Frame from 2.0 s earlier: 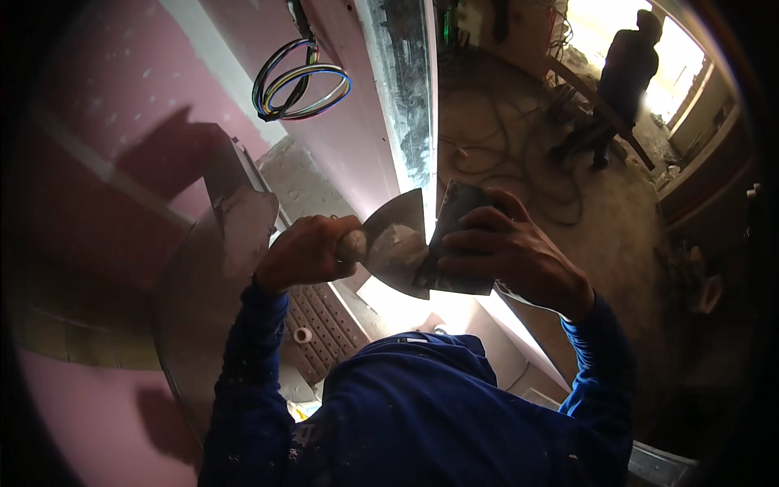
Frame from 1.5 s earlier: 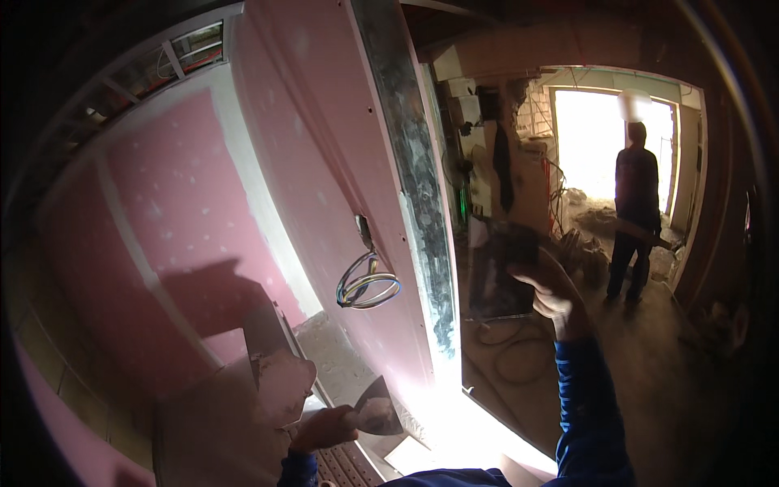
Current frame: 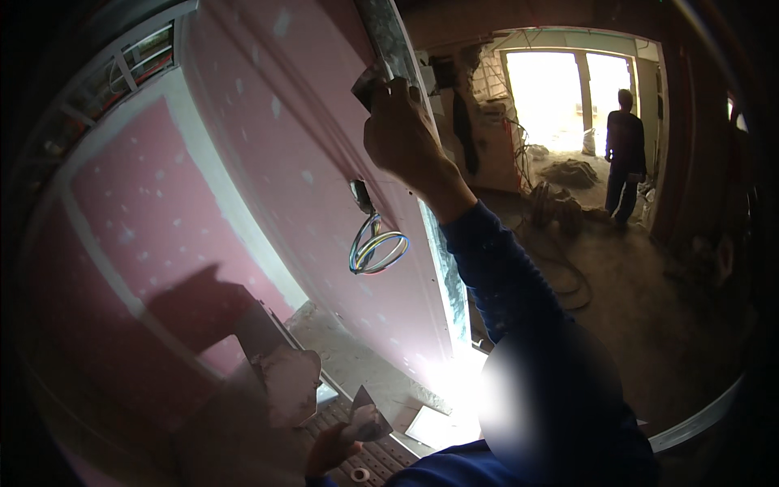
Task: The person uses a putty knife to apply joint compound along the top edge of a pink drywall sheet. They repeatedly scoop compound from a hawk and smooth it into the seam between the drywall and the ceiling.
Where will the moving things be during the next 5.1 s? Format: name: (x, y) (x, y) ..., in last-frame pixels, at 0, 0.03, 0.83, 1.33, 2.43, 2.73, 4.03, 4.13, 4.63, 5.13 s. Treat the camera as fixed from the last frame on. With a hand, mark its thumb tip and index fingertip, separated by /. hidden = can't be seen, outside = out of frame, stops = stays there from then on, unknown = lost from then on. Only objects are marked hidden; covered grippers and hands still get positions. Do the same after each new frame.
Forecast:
rectangular metal scraper blade: (372, 85) (373, 86) (412, 97) (403, 84) (416, 141) (398, 137) (383, 144) (426, 92) (401, 93) (412, 61)
right hand: (383, 109)/(383, 94) (381, 114)/(379, 97) (394, 114)/(395, 100) (398, 110)/(395, 94) (416, 164)/(406, 133) (401, 176)/(401, 160) (397, 161)/(396, 163) (412, 127)/(410, 124) (407, 109)/(400, 82) (431, 75)/(419, 56)

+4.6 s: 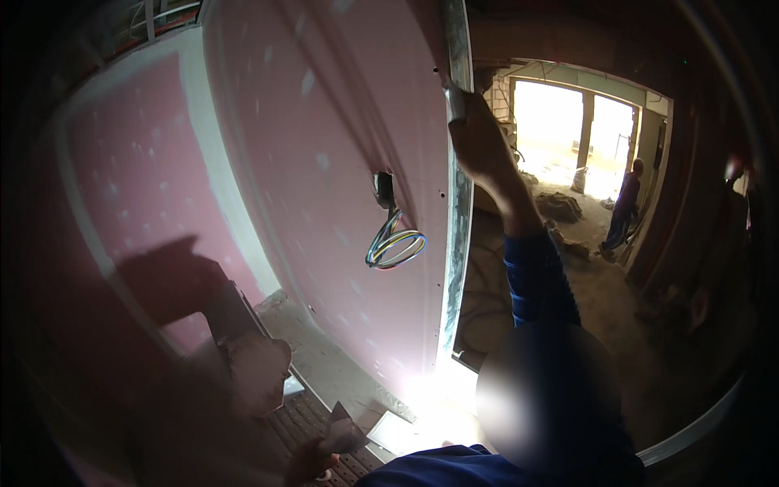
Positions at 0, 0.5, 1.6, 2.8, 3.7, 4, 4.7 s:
wooden-handled putty knife: (340, 435) (343, 433) (338, 437) (329, 445) (397, 388) (426, 372) (435, 371)
rectangular metal scraper blade: (455, 101) (470, 75) (464, 73) (468, 198) (467, 346) (468, 335) (486, 342)
left hand: (332, 461)/(325, 449) (336, 459)/(329, 447) (336, 463)/(326, 447) (319, 474)/(318, 458) (410, 403)/(396, 384) (429, 400)/(412, 386) (431, 394)/(419, 387)
right hand: (458, 118)/(455, 91) (486, 92)/(476, 72) (490, 99)/(454, 64) (480, 220)/(465, 191) (473, 359)/(459, 348) (479, 351)/(468, 333) (498, 346)/(481, 333)

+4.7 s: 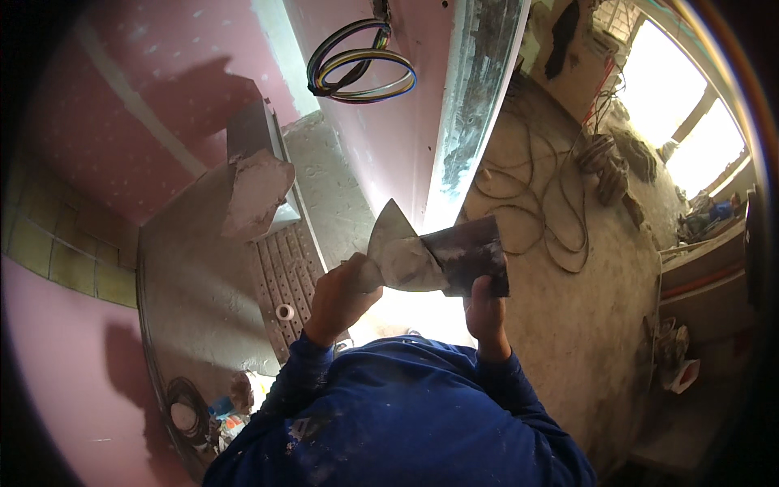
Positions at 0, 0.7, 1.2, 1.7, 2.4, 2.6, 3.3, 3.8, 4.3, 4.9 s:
wooden-handled putty knife: (396, 258) (392, 265) (351, 240) (323, 264) (313, 278) (314, 275) (305, 279) (314, 283) (310, 289) (320, 285)
rectangular metal scraper blade: (466, 258) (482, 254) (479, 252) (525, 132) (502, 72) (506, 74) (500, 80) (470, 113) (479, 134) (483, 122)
left hand: (378, 284)/(367, 270) (361, 282)/(352, 259) (333, 273)/(328, 245) (317, 295)/(314, 273) (305, 308)/(305, 284) (303, 302)/(308, 277) (302, 310)/(304, 285) (303, 309)/(308, 286) (301, 316)/(307, 293) (311, 315)/(312, 289)
right hand: (475, 274)/(468, 242) (487, 295)/(458, 287) (487, 280)/(462, 275) (530, 148)/(526, 112) (485, 121)/(509, 79) (496, 113)/(516, 72) (490, 149)/(499, 105) (462, 150)/(490, 108) (465, 163)/(489, 121) (470, 154)/(494, 114)

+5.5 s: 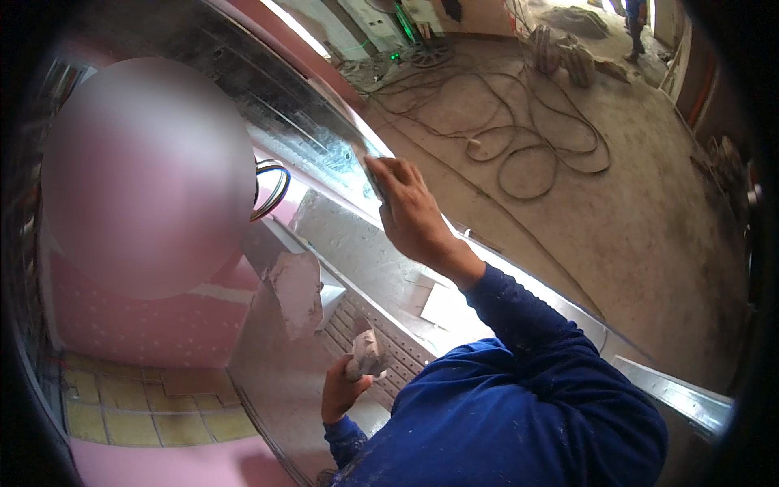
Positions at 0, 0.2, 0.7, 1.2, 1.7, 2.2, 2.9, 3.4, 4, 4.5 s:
wooden-handled putty knife: (365, 352) (369, 347) (367, 328) (380, 323) (351, 343) (356, 371) (359, 362) (364, 354) (367, 365) (371, 356)
rectangular metal scraper blade: (371, 177) (377, 151) (396, 279) (426, 297) (435, 190) (382, 176) (397, 161) (393, 169) (414, 187) (413, 178)
left hand: (370, 377)/(362, 359) (372, 374)/(364, 354) (357, 357)/(342, 342) (361, 351)/(346, 333) (346, 371)/(336, 351) (360, 394)/(350, 378) (361, 387)/(352, 371) (367, 381)/(358, 364) (368, 391)/(358, 376) (373, 383)/(361, 365)
right hand: (382, 201)/(370, 154) (389, 186)/(380, 140) (435, 281)/(389, 286) (454, 326)/(418, 338) (442, 200)/(430, 178) (397, 205)/(390, 161) (411, 202)/(393, 164) (404, 200)/(388, 158) (420, 214)/(413, 174) (423, 208)/(412, 170)

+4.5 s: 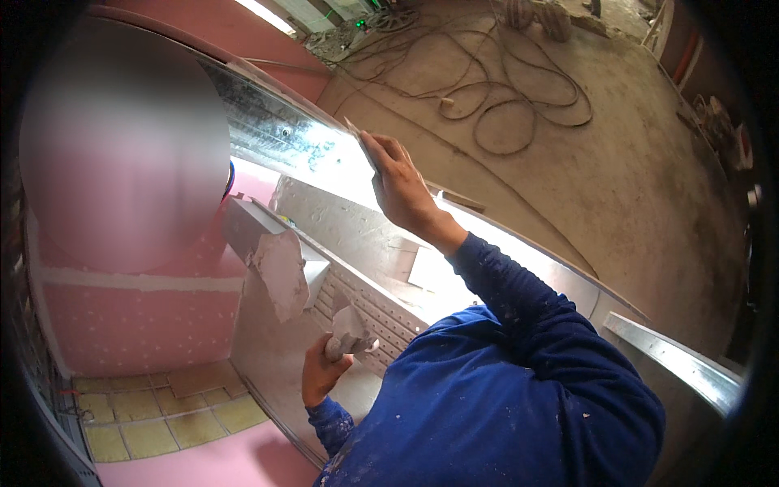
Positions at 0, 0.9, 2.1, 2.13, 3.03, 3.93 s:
wooden-handled putty knife: (347, 330) (348, 333) (350, 340) (350, 341) (354, 338) (361, 340)
rectangular metal scraper blade: (362, 145) (373, 155) (373, 185) (373, 190) (377, 187) (405, 150)
right hand: (376, 174)/(359, 137) (390, 186)/(373, 150) (387, 200)/(370, 164) (389, 207)/(371, 171) (387, 209)/(376, 175) (402, 144)/(399, 142)

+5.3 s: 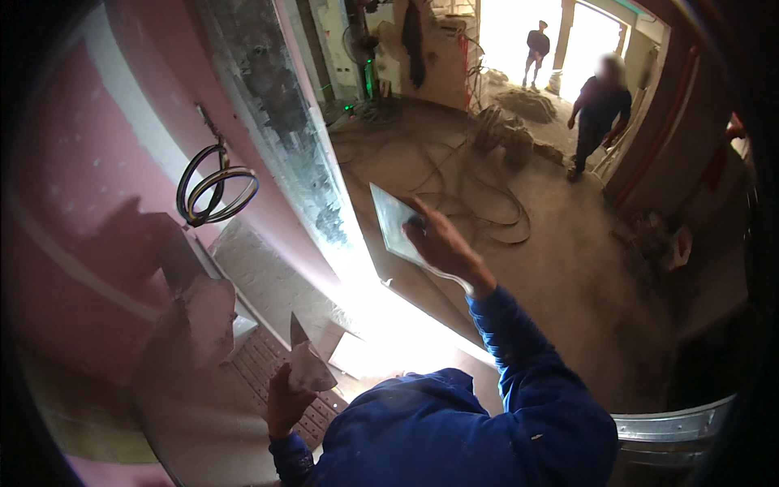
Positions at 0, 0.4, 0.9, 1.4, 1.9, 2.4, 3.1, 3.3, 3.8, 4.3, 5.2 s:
wooden-handled putty knife: (307, 364) (302, 372) (305, 373) (312, 371) (309, 378) (322, 361) (310, 361) (303, 375) (304, 368) (311, 339) (277, 346)
rectangular metal scraper blade: (399, 226) (372, 118) (356, 121) (363, 169) (377, 212) (389, 255) (360, 236) (355, 242) (360, 269) (369, 300) (395, 204)
left hand: (319, 392)/(297, 364) (314, 399)/(290, 374) (319, 401)/(292, 375) (320, 403)/(293, 372) (320, 407)/(296, 381) (326, 389)/(309, 366) (321, 389)/(305, 361) (319, 400)/(302, 376) (319, 392)/(300, 371) (294, 364)/(279, 345) (279, 375)/(267, 355)
right hand: (405, 227)/(393, 199) (372, 142)/(332, 115) (344, 149)/(319, 113) (356, 193)/(335, 160) (375, 238)/(357, 214) (407, 282)/(381, 254) (369, 263)/(360, 229) (361, 270)/(350, 239) (369, 283)/(355, 253) (392, 317)/(356, 327) (410, 206)/(394, 187)

